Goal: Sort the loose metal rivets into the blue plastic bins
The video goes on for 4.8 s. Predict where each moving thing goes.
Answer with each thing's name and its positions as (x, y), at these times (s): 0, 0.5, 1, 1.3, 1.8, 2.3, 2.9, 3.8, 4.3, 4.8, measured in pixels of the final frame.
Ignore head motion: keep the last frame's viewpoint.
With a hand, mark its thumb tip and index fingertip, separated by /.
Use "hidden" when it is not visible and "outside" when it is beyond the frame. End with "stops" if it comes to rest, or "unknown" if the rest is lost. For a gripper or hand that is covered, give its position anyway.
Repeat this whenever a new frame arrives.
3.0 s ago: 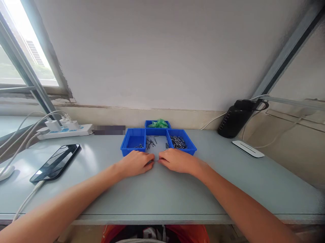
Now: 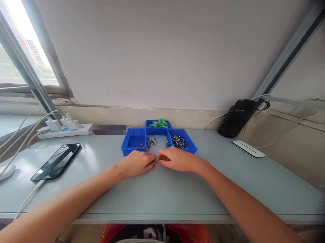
left hand: (154, 162)/(150, 164) (156, 163)/(157, 163) (156, 163)/(154, 164) (157, 163)/(154, 163) (156, 163)/(153, 163) (157, 164)/(160, 162) (152, 162)/(151, 164) (155, 163)/(160, 162) (154, 161)/(155, 160) (154, 161)/(152, 162)

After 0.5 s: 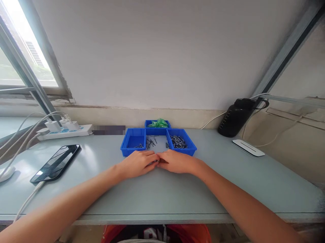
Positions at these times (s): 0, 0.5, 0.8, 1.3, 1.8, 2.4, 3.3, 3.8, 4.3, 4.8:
left hand: (155, 163)/(157, 163) (155, 163)/(154, 164) (157, 164)/(153, 163) (155, 163)/(153, 164) (156, 164)/(160, 162) (152, 162)/(150, 164) (155, 163)/(159, 162) (153, 161)/(155, 160) (153, 161)/(151, 162) (154, 162)/(151, 165)
right hand: (159, 164)/(160, 166) (160, 160)/(162, 165) (160, 161)/(161, 165) (164, 164)/(164, 167) (163, 162)/(163, 165) (161, 158)/(163, 161) (164, 162)/(164, 164) (164, 162)/(164, 165) (165, 159)/(164, 162) (161, 157)/(162, 160)

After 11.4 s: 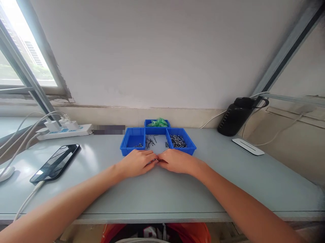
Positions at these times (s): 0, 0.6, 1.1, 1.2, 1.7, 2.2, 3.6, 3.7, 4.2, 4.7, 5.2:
metal rivet: (157, 159) (155, 159) (159, 162) (158, 162) (156, 156) (155, 157) (153, 153) (153, 152) (152, 157) (155, 157) (157, 156)
left hand: (155, 161)/(155, 162) (154, 161)/(150, 164) (156, 165)/(158, 164) (157, 165)/(157, 164) (152, 158)/(150, 161) (152, 160)/(148, 163) (147, 182)/(145, 175) (145, 186)/(146, 176) (150, 159)/(147, 158) (151, 158)/(148, 162) (153, 156)/(151, 158)
right hand: (159, 162)/(163, 167) (160, 159)/(164, 163) (160, 164)/(162, 166) (160, 164)/(162, 166) (161, 159)/(164, 160) (159, 157)/(159, 159) (154, 157)/(155, 158) (155, 156)/(156, 159) (162, 157)/(156, 159) (160, 158)/(160, 162) (158, 159)/(163, 163)

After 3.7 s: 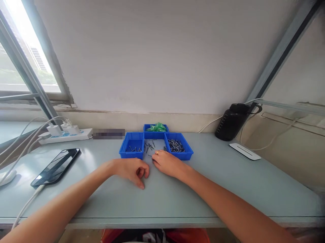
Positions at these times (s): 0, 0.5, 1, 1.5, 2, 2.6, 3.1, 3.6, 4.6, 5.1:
metal rivet: (151, 157) (151, 161) (153, 161) (156, 161) (153, 161) (153, 163) (153, 161) (153, 162) (154, 163) (154, 164)
left hand: (143, 190)/(144, 181) (148, 163)/(146, 162) (150, 163)/(147, 166) (152, 160)/(150, 163) (150, 164)/(146, 168) (153, 163)/(152, 164) (149, 165)/(148, 166) (149, 163)/(146, 166) (151, 165)/(145, 168) (151, 166)/(146, 168)
right hand: (154, 160)/(155, 163) (161, 162)/(155, 163) (158, 163)/(158, 166) (156, 163)/(161, 168) (156, 159)/(161, 165) (156, 163)/(159, 167) (157, 169)/(160, 169) (158, 162)/(161, 167) (159, 162)/(164, 168) (159, 163)/(163, 169)

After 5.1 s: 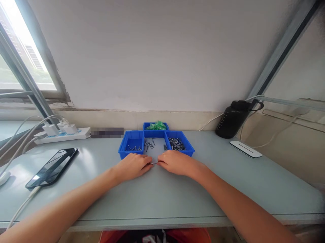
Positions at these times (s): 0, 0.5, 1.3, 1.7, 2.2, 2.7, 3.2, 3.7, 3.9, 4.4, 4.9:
left hand: (152, 165)/(146, 167) (154, 166)/(155, 165) (152, 165)/(146, 167) (154, 163)/(149, 166) (151, 163)/(147, 167) (152, 162)/(147, 166) (153, 162)/(149, 164) stops

